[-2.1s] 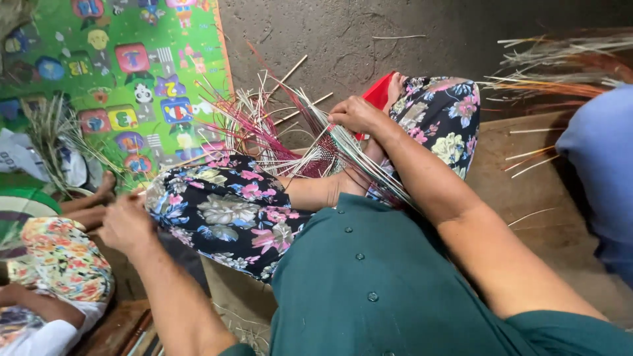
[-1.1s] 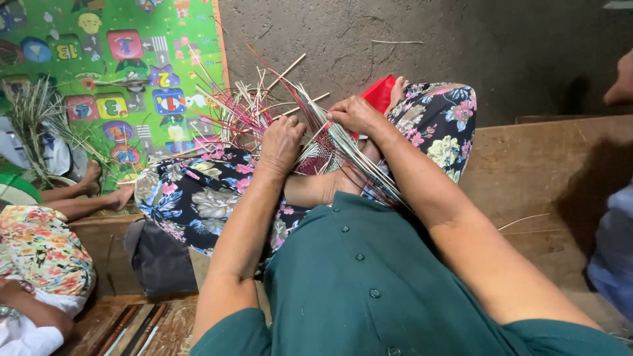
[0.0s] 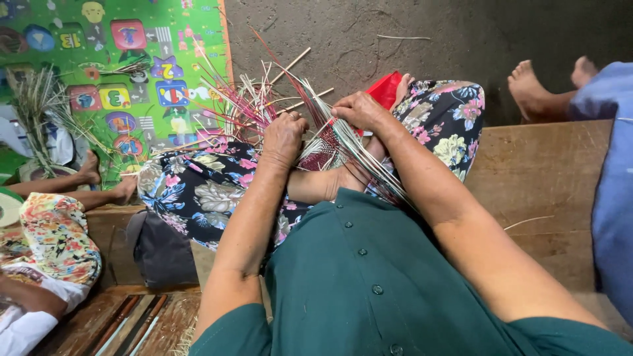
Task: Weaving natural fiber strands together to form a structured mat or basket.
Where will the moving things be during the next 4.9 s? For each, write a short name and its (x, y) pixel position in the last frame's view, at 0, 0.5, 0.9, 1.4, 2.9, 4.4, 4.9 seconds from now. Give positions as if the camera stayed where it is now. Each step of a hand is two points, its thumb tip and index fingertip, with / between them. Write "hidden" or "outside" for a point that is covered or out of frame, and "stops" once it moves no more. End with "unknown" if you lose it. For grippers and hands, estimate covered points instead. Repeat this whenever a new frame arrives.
left hand: (304, 124)/(303, 132) (305, 127)/(305, 131) (318, 130)/(309, 132) stops
right hand: (333, 115)/(332, 114) (335, 114)/(332, 113) (334, 114)/(332, 113) (334, 113)/(332, 113) (326, 137)/(324, 132) (325, 132)/(329, 128) (326, 138)/(329, 132)

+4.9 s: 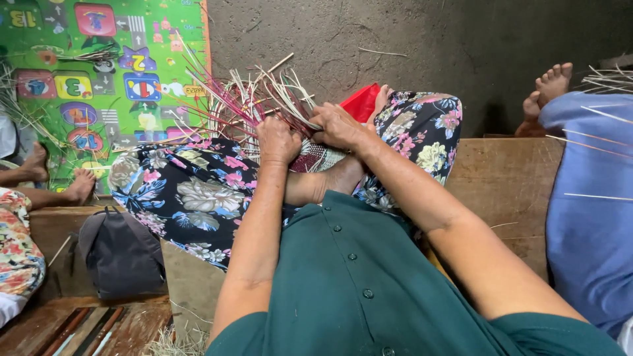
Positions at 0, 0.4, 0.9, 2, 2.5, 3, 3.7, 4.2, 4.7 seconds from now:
left hand: (297, 134)/(290, 132) (308, 136)/(302, 133) (298, 129)/(293, 128) (306, 133)/(299, 131) (297, 130)/(293, 130) (308, 129)/(303, 132) (306, 139)/(301, 142) (305, 131)/(300, 135) (308, 136)/(304, 137)
right hand: (310, 140)/(314, 134) (309, 127)/(313, 125) (307, 133)/(311, 128) (312, 129)/(315, 126) (312, 140)/(311, 133) (308, 125)/(313, 120) (319, 139)/(320, 134) (316, 131)/(319, 128) (317, 129)/(325, 126)

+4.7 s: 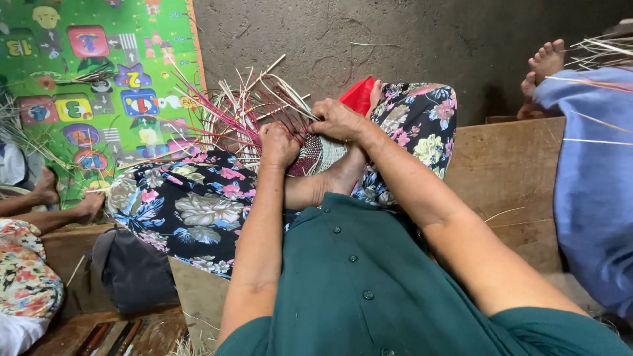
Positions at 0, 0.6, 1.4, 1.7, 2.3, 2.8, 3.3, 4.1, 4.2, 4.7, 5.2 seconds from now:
right hand: (310, 129)/(317, 126) (309, 135)/(318, 130) (307, 130)/(307, 126) (308, 136)/(312, 133) (300, 128)/(304, 122) (305, 141)/(306, 135) (301, 128)/(305, 122) (306, 143)/(294, 129) (303, 139)/(295, 130) (308, 133)/(314, 130) (299, 128)/(300, 123)

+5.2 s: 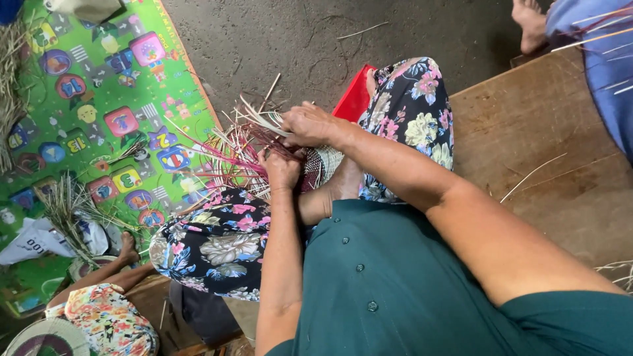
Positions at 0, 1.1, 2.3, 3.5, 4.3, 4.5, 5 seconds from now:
right hand: (294, 143)/(294, 138) (309, 146)/(306, 142) (297, 148)/(298, 146) (305, 142)/(298, 139) (300, 142)/(308, 134) (302, 143)/(303, 137) (296, 137)/(295, 132)

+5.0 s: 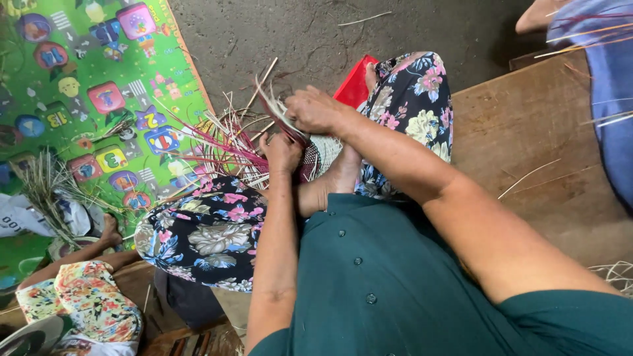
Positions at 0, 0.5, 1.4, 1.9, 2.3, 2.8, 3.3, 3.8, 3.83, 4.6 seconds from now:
partly woven maroon and white fiber basket: (309, 153) (307, 153) (310, 155) (309, 155) (310, 158) (308, 158) (311, 157) (311, 157) (312, 159) (279, 173)
left hand: (300, 136)/(300, 143) (293, 139)/(298, 138) (298, 138)/(300, 143) (295, 138)/(296, 138) (302, 138)/(298, 142) (294, 135)/(294, 141) (298, 135)/(299, 140) (301, 137)/(298, 141) (302, 137)/(298, 141) (300, 116)/(295, 121)
right hand: (297, 125)/(295, 120) (309, 134)/(305, 127) (306, 131)/(303, 129) (309, 129)/(309, 128) (308, 126)/(307, 127) (312, 132)/(310, 131) (307, 123)/(309, 123) (300, 115)/(302, 117) (300, 116)/(300, 117) (262, 112)/(243, 109)

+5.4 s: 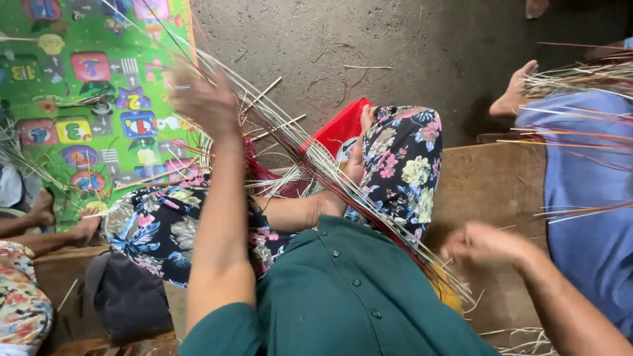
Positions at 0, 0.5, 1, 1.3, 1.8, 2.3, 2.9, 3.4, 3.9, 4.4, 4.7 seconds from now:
left hand: (217, 72)/(178, 67) (299, 122)/(293, 122) (316, 136)/(309, 120) (342, 173)/(342, 151) (326, 175)/(339, 164) (316, 141)/(312, 138) (302, 137)/(303, 138) (317, 140)/(307, 137) (305, 132)/(305, 134) (312, 140)/(305, 137) (319, 139)/(311, 143)
right hand: (447, 256)/(447, 265) (312, 136)/(311, 135) (309, 125)/(305, 118) (350, 84)/(348, 85) (322, 111)/(332, 123) (317, 123)/(314, 124) (307, 126)/(314, 134) (360, 65)/(355, 65) (294, 118)/(295, 128) (346, 75)/(340, 77) (310, 107)/(305, 108)

